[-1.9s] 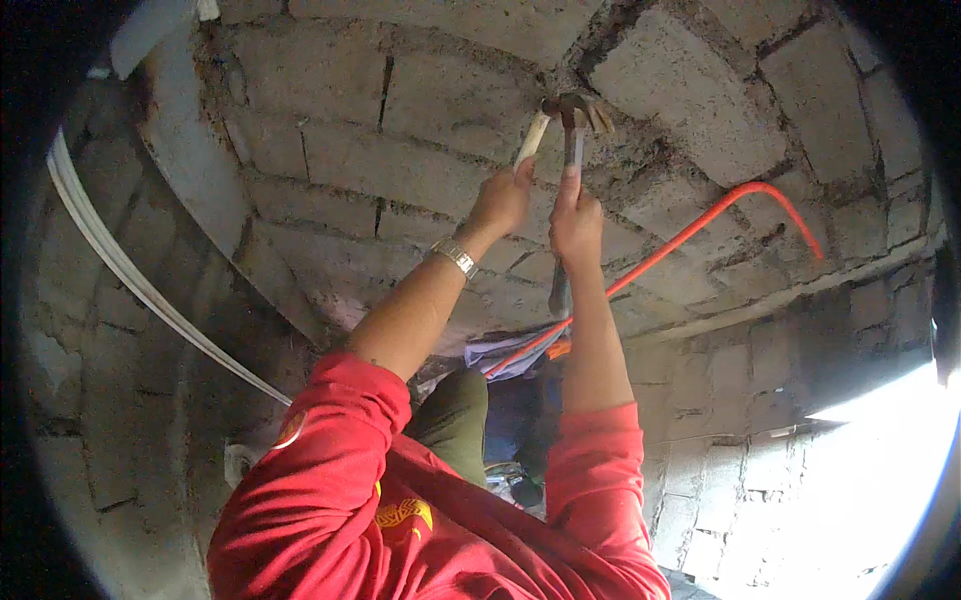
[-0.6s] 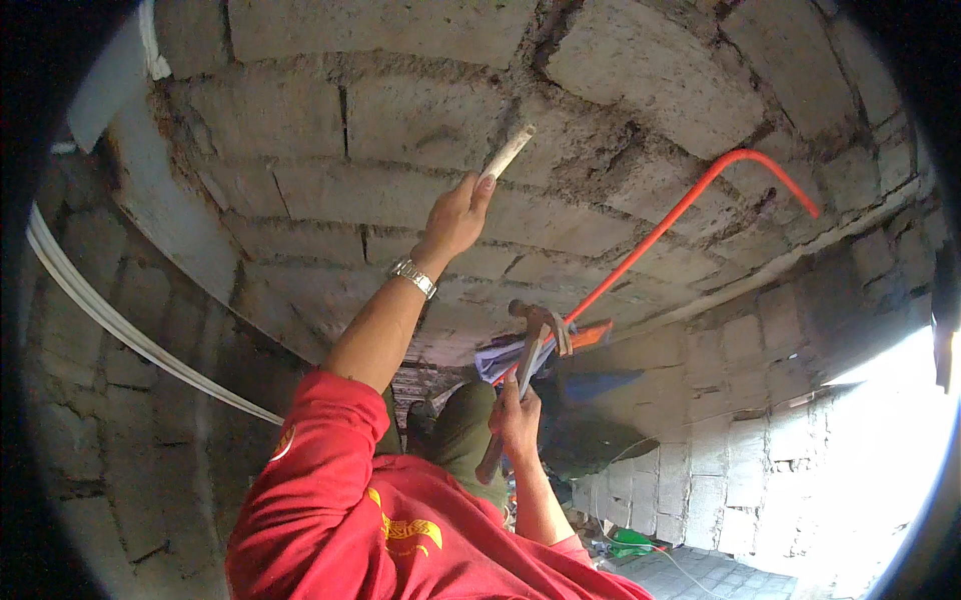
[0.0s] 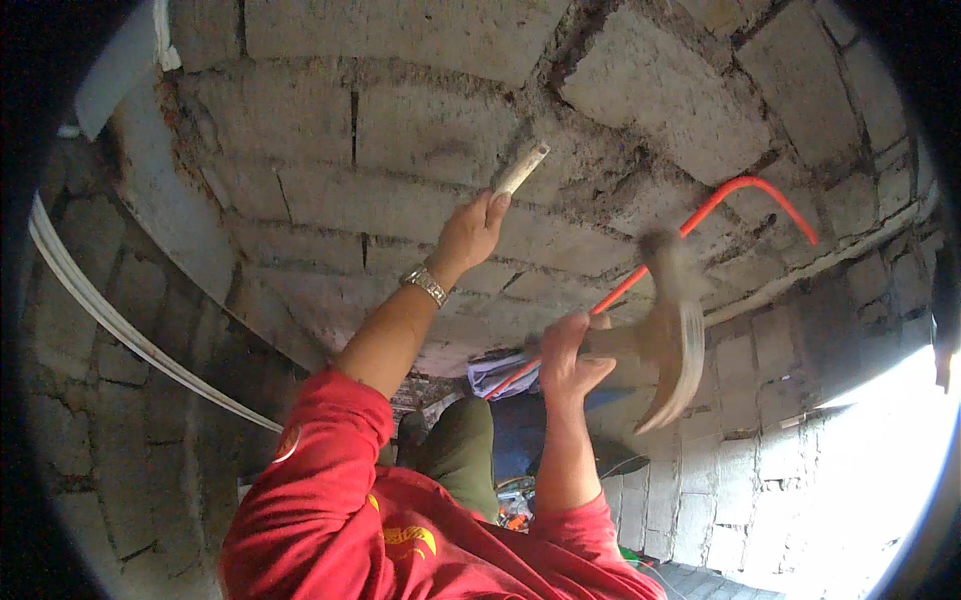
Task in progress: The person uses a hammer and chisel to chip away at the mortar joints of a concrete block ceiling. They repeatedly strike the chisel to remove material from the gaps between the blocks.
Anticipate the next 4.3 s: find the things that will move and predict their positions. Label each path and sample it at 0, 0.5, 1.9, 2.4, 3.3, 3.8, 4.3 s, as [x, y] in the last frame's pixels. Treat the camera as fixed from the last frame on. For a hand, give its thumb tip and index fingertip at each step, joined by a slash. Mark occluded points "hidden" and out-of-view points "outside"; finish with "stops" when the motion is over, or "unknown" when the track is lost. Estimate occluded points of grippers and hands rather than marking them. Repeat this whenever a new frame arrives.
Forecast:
claw hammer with gray handle: [623, 342] [593, 323] [543, 229] [556, 305] [491, 403] [558, 316] [546, 274]
chisel with cream pipe handle: [518, 172] [520, 175] [508, 178] [524, 173] [503, 187] [492, 186] [506, 193]
left hand: [505, 197]/[492, 204] [508, 201]/[496, 211] [500, 196]/[489, 210] [511, 198]/[485, 212] [482, 205]/[474, 211] [475, 214]/[469, 213] [489, 220]/[479, 215]
right hand: [568, 312]/[562, 328] [555, 251]/[555, 262] [525, 229]/[527, 254] [526, 307]/[522, 331] [477, 421]/[477, 413] [522, 300]/[524, 293] [530, 272]/[533, 267]

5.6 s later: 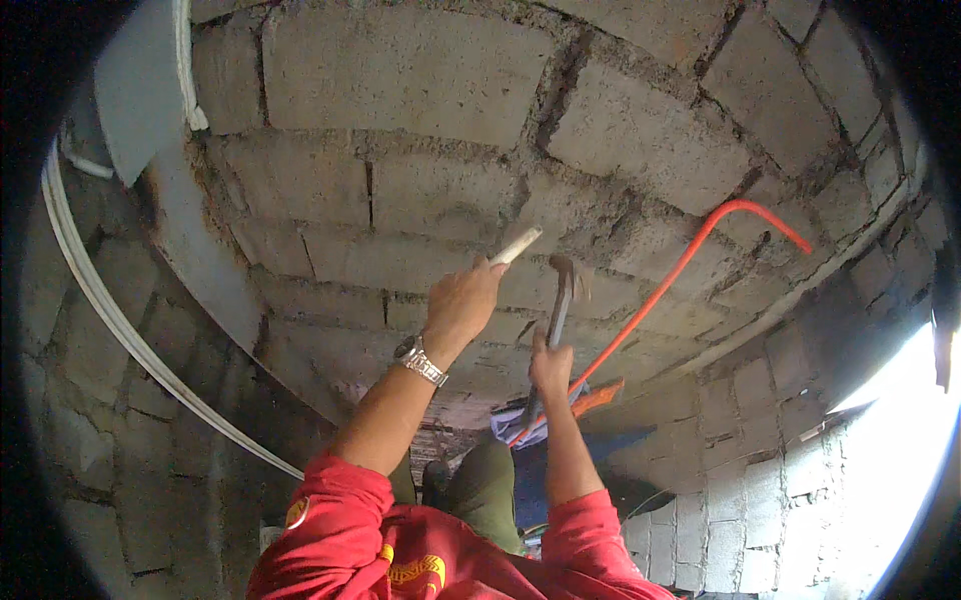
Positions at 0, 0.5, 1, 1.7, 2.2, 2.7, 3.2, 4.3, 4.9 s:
claw hammer with gray handle: [557, 321] [569, 344] [583, 270] [555, 296] [525, 475] [516, 447] [598, 363] [557, 395] [542, 268]
chisel with cream pipe handle: [512, 249] [511, 224] [506, 220] [499, 229] [515, 276] [496, 216] [510, 220] [509, 232] [492, 215]
left hand: [500, 270]/[481, 278] [505, 254]/[487, 255] [503, 248]/[486, 253] [490, 264]/[478, 262] [504, 296]/[493, 290] [485, 239]/[466, 245] [501, 245]/[491, 255] [498, 258]/[484, 269] [480, 239]/[482, 257]
right hand: [534, 334]/[539, 358] [555, 366]/[548, 386] [552, 276]/[546, 305] [530, 314]/[529, 338] [507, 474]/[506, 481] [497, 463]/[499, 461] [562, 306]/[555, 322] [530, 410]/[528, 419] [526, 285]/[530, 304]

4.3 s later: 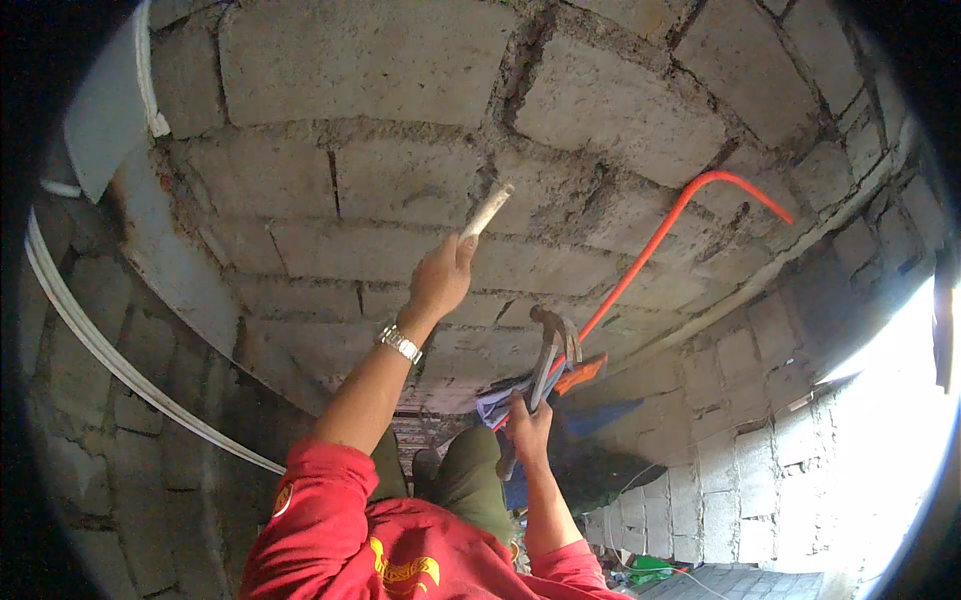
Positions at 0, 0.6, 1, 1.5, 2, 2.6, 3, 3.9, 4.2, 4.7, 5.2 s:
claw hammer with gray handle: [541, 375] [518, 248] [552, 318] [515, 252] [549, 309] [530, 272] [566, 316] [523, 262] [538, 343] [575, 373] [572, 337]
chisel with cream pipe handle: [483, 214] [466, 198] [478, 198] [477, 200] [480, 196] [472, 200] [483, 202] [473, 191] [486, 216] [485, 205] [494, 216]
left hand: [473, 241]/[461, 252] [456, 223]/[459, 241] [467, 229]/[461, 241] [467, 228]/[463, 237] [469, 224]/[462, 235] [461, 227]/[456, 231] [468, 228]/[458, 225] [459, 219]/[456, 227] [467, 241]/[458, 242] [470, 229]/[463, 237] [479, 239]/[472, 251]
right hand: [515, 391]/[514, 400] [503, 266]/[509, 285] [524, 328]/[525, 354] [503, 265]/[508, 281] [519, 307]/[519, 334] [504, 283]/[508, 289] [523, 296]/[524, 320] [498, 274]/[503, 298] [509, 353]/[510, 375] [521, 310]/[525, 324] [527, 306]/[532, 333]

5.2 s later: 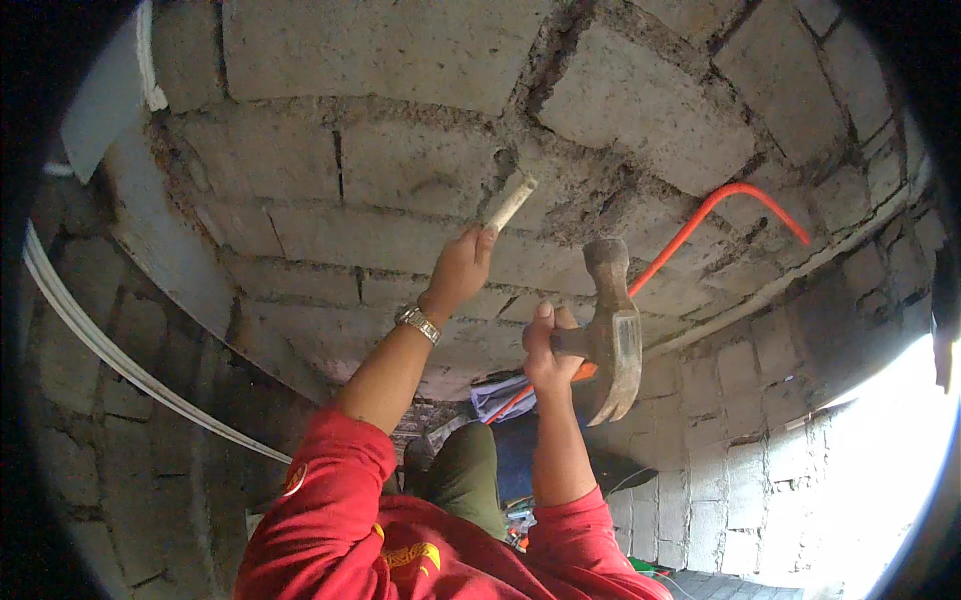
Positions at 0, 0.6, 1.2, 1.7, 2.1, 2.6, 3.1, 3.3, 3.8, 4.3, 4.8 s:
claw hammer with gray handle: [583, 342] [564, 369] [530, 260] [521, 303] [486, 441] [485, 444] [512, 377] [518, 365] [492, 335] [498, 278] [472, 289]
chisel with cream pipe handle: [508, 207] [497, 198] [492, 194] [487, 200] [455, 273] [481, 204] [477, 206] [480, 207] [473, 213] [474, 214] [456, 216]
left hand: [490, 230]/[481, 242] [481, 220]/[478, 235] [476, 223]/[469, 238] [480, 221]/[460, 239] [439, 296]/[431, 302] [465, 225]/[462, 232] [467, 231]/[456, 240] [464, 235]/[457, 244] [442, 251]/[445, 240] [458, 238]/[446, 238] [444, 238]/[432, 240]
right hand: [538, 306]/[540, 335] [525, 324]/[532, 331] [522, 284]/[530, 285] [509, 315]/[511, 330] [465, 456]/[466, 470] [465, 456]/[466, 467] [486, 400]/[489, 404] [495, 344]/[501, 340] [489, 342]/[500, 342] [484, 297]/[491, 291] [463, 310]/[472, 295]

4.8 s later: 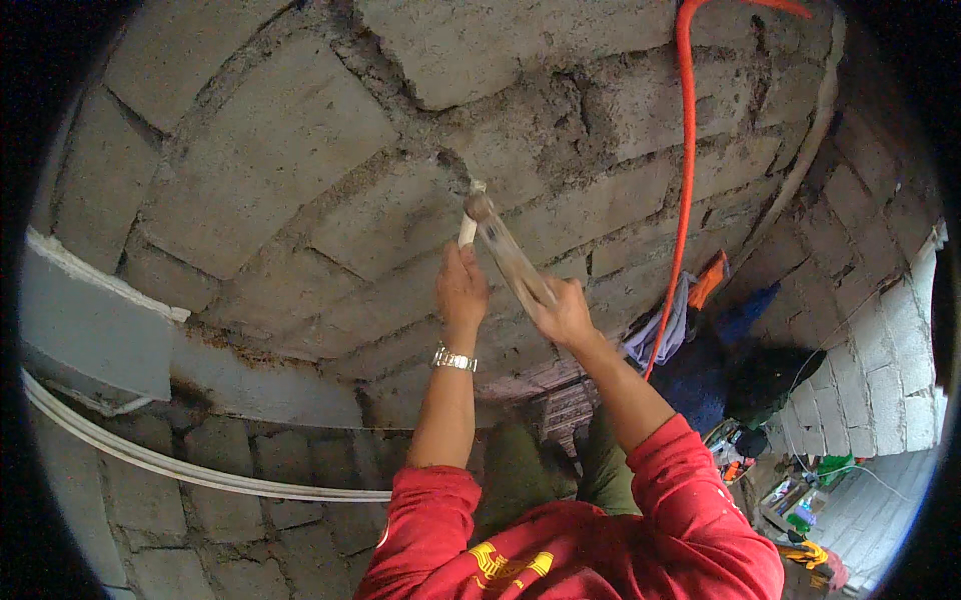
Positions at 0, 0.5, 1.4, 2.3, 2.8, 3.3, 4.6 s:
claw hammer with gray handle: [526, 279] [544, 240] [610, 280] [556, 220] [576, 240] [627, 400] [540, 321]
chisel with cream pipe handle: [468, 225] [486, 199] [488, 209] [483, 197] [496, 213] [488, 242] [472, 243]
left hand: [469, 251]/[463, 257] [485, 229]/[485, 236] [488, 241]/[481, 250] [495, 226]/[495, 237] [504, 241]/[502, 252] [482, 271]/[482, 275] [476, 276]/[474, 271]
right hand: [526, 304]/[530, 283] [543, 265]/[552, 262] [591, 310]/[599, 315] [527, 242]/[546, 253] [563, 272]/[584, 297] [617, 417]/[628, 432] [543, 306]/[535, 285]

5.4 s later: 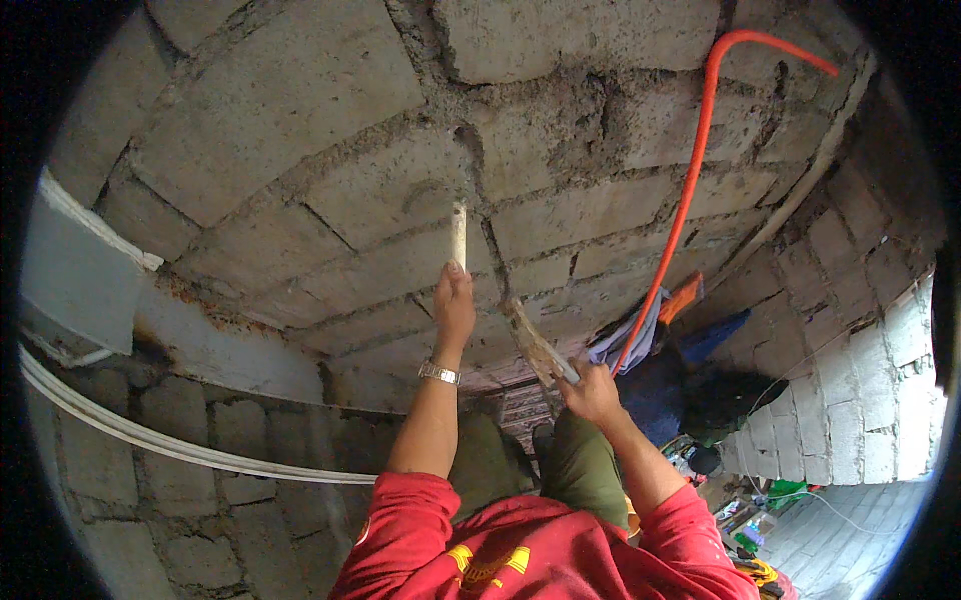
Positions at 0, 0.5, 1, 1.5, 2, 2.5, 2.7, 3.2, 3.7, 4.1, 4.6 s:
claw hammer with gray handle: [556, 360] [540, 375] [513, 264] [482, 318] [523, 348] [523, 368] [505, 268] [506, 316] [521, 346] [524, 326] [491, 284]
right hand: [559, 381]/[565, 368] [543, 368]/[546, 351] [542, 289]/[549, 276] [514, 297]/[509, 280] [543, 370]/[548, 350] [544, 362]/[537, 335] [544, 287]/[548, 274] [536, 302]/[532, 285] [552, 365]/[556, 347] [540, 319]/[538, 297] [537, 296]/[534, 282]

